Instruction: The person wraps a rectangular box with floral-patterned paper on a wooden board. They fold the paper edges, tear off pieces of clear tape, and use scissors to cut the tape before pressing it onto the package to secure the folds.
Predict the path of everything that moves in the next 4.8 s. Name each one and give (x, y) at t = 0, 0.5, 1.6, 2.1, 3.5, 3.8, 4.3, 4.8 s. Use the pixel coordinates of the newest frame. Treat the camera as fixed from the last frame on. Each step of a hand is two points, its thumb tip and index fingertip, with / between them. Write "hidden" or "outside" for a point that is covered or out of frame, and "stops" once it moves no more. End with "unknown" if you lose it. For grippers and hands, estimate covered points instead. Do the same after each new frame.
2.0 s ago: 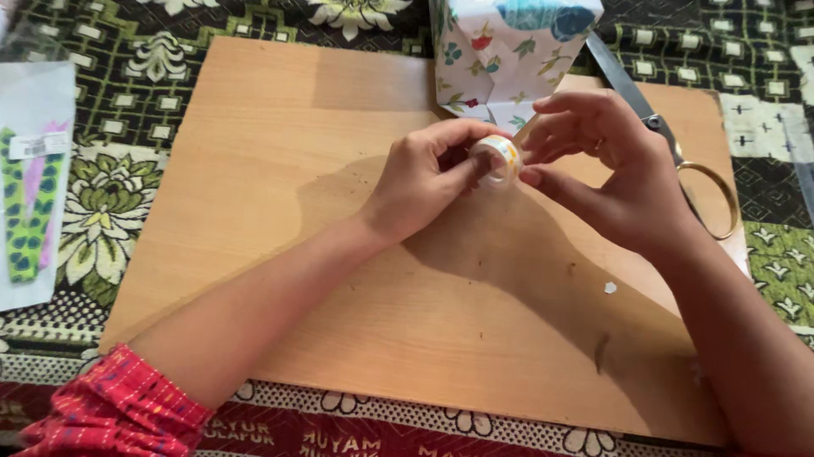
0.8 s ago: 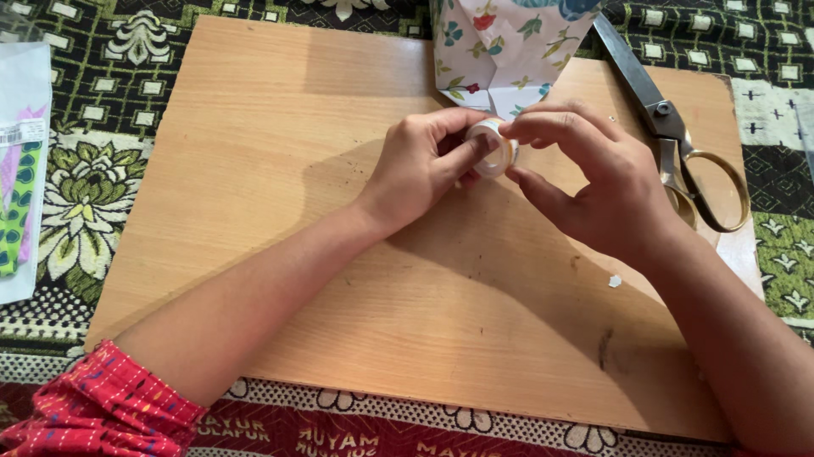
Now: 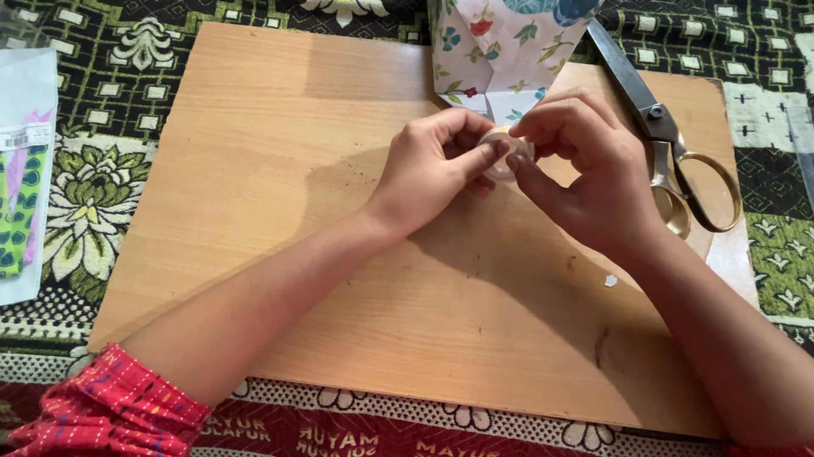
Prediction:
roll of clear tape: (505, 154) (506, 169) (504, 166) (503, 163) (489, 182) stops
left hand: (504, 144)/(504, 139) (500, 162)/(508, 137) (500, 158)/(502, 131) (499, 158)/(501, 129) (492, 172)/(497, 150) (491, 175)/(495, 154) (488, 188)/(498, 164) (493, 178)/(497, 156)
right hand: (512, 155)/(525, 132) (510, 174)/(512, 144) (510, 166)/(530, 144) (508, 165)/(530, 144) (535, 183)/(539, 163) (524, 186)/(528, 166) (518, 196)/(526, 178) (524, 191)/(537, 165)

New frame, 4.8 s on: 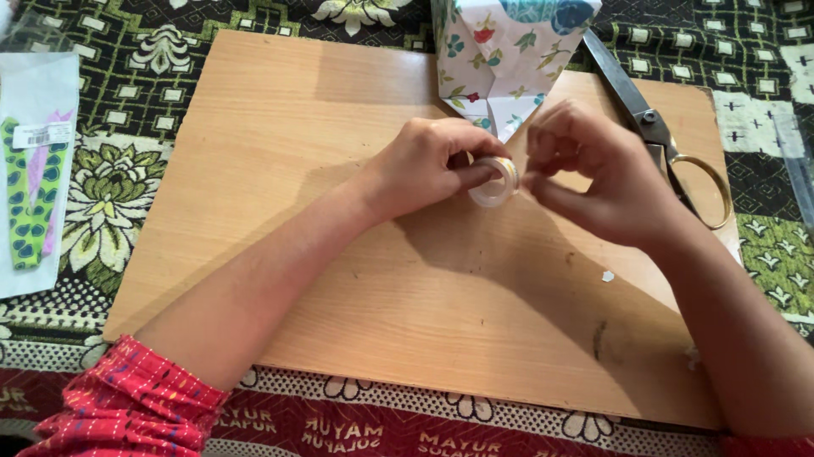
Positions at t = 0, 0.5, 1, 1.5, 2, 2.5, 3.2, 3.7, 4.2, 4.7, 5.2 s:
roll of clear tape: (492, 182) (492, 177) (491, 176) (494, 179) (483, 193) (479, 190) (476, 190) (476, 189) (496, 204) (487, 190) (487, 193)
left hand: (497, 172)/(501, 150) (495, 166)/(502, 150) (496, 165)/(499, 152) (495, 170)/(503, 158) (490, 184)/(499, 175) (482, 186)/(493, 179) (479, 183)/(491, 176) (473, 186)/(489, 171) (511, 234)/(535, 119) (509, 212)/(517, 142) (509, 212)/(529, 196)
right hand: (527, 184)/(541, 159) (512, 183)/(524, 167) (506, 180)/(522, 156) (532, 167)/(523, 151) (519, 196)/(514, 177) (535, 188)/(536, 170) (515, 191)/(510, 175) (525, 202)/(520, 187) (527, 203)/(526, 189) (539, 192)/(537, 179) (559, 167)/(553, 156)

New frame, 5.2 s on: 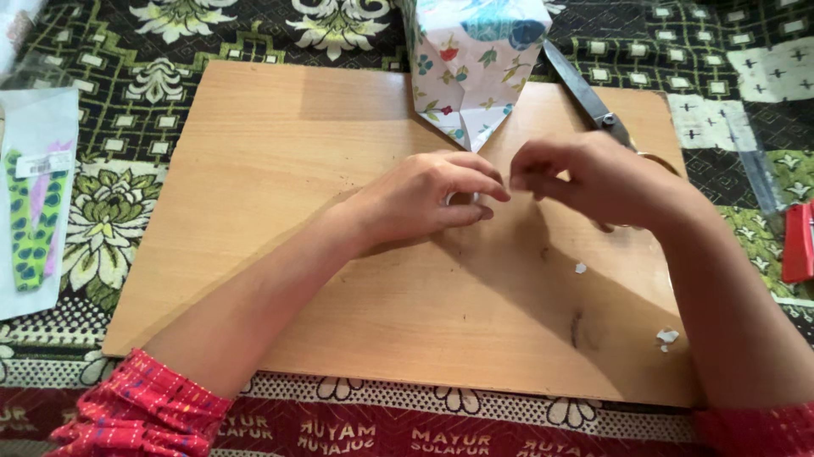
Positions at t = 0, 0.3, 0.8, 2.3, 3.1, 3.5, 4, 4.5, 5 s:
roll of clear tape: (463, 199) (458, 196) (466, 184) (443, 174) (473, 193) (489, 199) (530, 185) (562, 190) (595, 196)
large brass-handled scissors: (610, 126) (610, 130) (645, 178) (622, 184) (669, 194) (651, 178) stops
left hand: (483, 216)/(501, 200) (484, 210)/(499, 185) (476, 178)/(491, 133) (465, 160)/(474, 109) (491, 211)/(494, 110) (504, 216)/(501, 111) (498, 186)/(480, 95) (465, 151)/(458, 65) (460, 154)/(455, 68)
right hand: (527, 174)/(522, 166) (618, 176)/(632, 168) (659, 215)/(640, 202) (640, 248)/(636, 184) (696, 247)/(685, 199) (646, 227)/(656, 209) (527, 208)/(531, 197) (535, 154)/(519, 150) (517, 123)/(505, 122)

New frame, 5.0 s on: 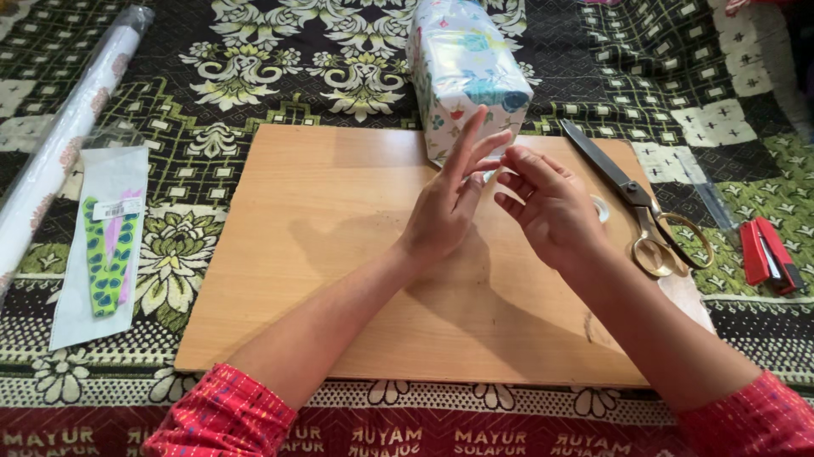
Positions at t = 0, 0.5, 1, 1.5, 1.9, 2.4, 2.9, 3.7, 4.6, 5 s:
box wrapped in floral paper: (471, 76) (471, 76) (486, 87) (484, 92) (484, 91) (494, 82) (490, 87) (490, 89) (475, 67) (476, 73)
left hand: (479, 178)/(476, 107) (458, 187)/(475, 162) (461, 192)/(464, 187) (464, 183)/(475, 171) (457, 161)/(457, 163) (470, 127)/(457, 130) (463, 118)/(458, 116) (465, 114)/(461, 113) (466, 108)/(491, 74) (470, 104)/(494, 70)
right hand: (525, 153)/(514, 153) (549, 191)/(549, 182) (543, 196)/(541, 180) (550, 193)/(549, 173) (552, 192)/(551, 172) (550, 194)/(549, 174) (546, 196)/(545, 176) (544, 197)/(542, 177) (478, 142)/(479, 138) (476, 133)/(480, 127)

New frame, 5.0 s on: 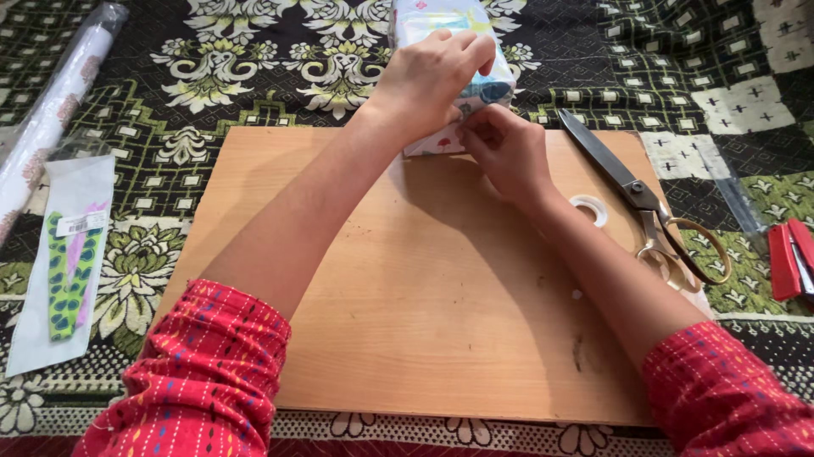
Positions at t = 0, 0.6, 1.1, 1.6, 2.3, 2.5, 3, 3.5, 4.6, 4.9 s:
box wrapped in floral paper: (449, 71) (454, 73) (444, 68) (444, 87) (435, 94) (436, 94) (435, 90) (434, 68) (442, 72) (446, 69)
left hand: (454, 101)/(477, 64) (461, 107)/(475, 71) (448, 118)/(468, 66) (458, 104)/(464, 51) (458, 108)/(463, 52) (461, 107)/(462, 55) (452, 109)/(463, 63) (448, 117)/(467, 59) (466, 84)/(460, 79) (415, 65)/(418, 38)
right hand: (463, 133)/(467, 127) (464, 131)/(472, 129) (464, 130)/(474, 129) (473, 103)/(469, 101) (455, 106)/(466, 101) (458, 104)/(462, 99) (462, 103)/(476, 70) (486, 83)/(480, 55) (484, 93)/(479, 73) (503, 90)/(520, 43)

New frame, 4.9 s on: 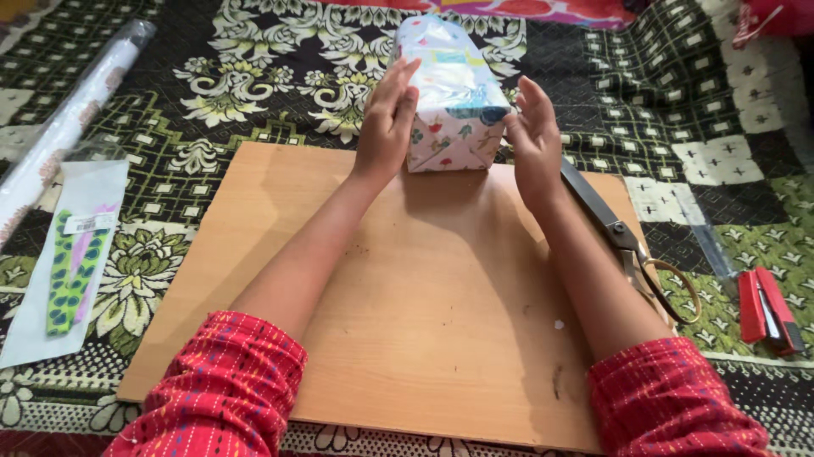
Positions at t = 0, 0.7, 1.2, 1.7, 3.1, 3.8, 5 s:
box wrapped in floral paper: (448, 95) (449, 92) (455, 104) (465, 61) (454, 127) (421, 153) (421, 133)
left hand: (418, 90)/(423, 65) (441, 110)/(448, 99) (394, 95)/(405, 97) (386, 86)/(415, 91) (416, 175)/(390, 97) (329, 78)/(360, 67) (451, 71)/(420, 64)
right hand: (499, 119)/(518, 77) (456, 134)/(492, 99) (524, 97)/(494, 109) (529, 99)/(520, 73) (532, 164)/(518, 116) (429, 245)/(405, 229) (459, 209)/(460, 170)

